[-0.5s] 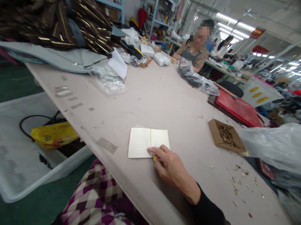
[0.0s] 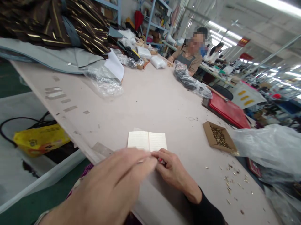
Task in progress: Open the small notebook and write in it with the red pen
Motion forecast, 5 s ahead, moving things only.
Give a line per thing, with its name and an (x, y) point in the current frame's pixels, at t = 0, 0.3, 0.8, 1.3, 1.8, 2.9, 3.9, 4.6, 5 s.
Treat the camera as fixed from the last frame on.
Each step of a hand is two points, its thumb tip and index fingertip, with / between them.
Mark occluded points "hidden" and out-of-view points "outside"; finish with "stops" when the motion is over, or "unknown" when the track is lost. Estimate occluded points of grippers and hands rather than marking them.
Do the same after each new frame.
small lined notebook: (148, 144) (147, 146) (145, 145) (145, 151) (145, 149) (139, 145) stops
red and white pen: (160, 161) (159, 156) (158, 149) (154, 155) (162, 148) (139, 138) stops
left hand: (132, 174)/(145, 164) (138, 160)/(143, 147) (139, 151)/(142, 124) (138, 149)/(140, 128) (135, 157)/(139, 148) (127, 153)/(130, 145) stops
right hand: (157, 163)/(147, 158) (166, 149)/(161, 158) (151, 153)/(148, 144) (148, 166)/(146, 150) (156, 150)/(152, 151) (133, 138)/(131, 140) (131, 140)/(130, 142) stops

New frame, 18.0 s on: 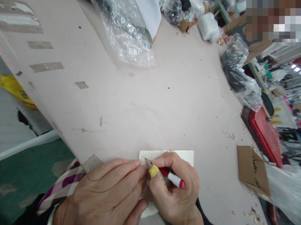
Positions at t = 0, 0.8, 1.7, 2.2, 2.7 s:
red and white pen: (166, 173) (166, 173) (169, 171) (166, 172) (179, 171)
right hand: (160, 171)/(152, 172) (161, 170)/(154, 171) (162, 166)/(156, 171) (160, 169)/(153, 171) (169, 165)/(166, 170)

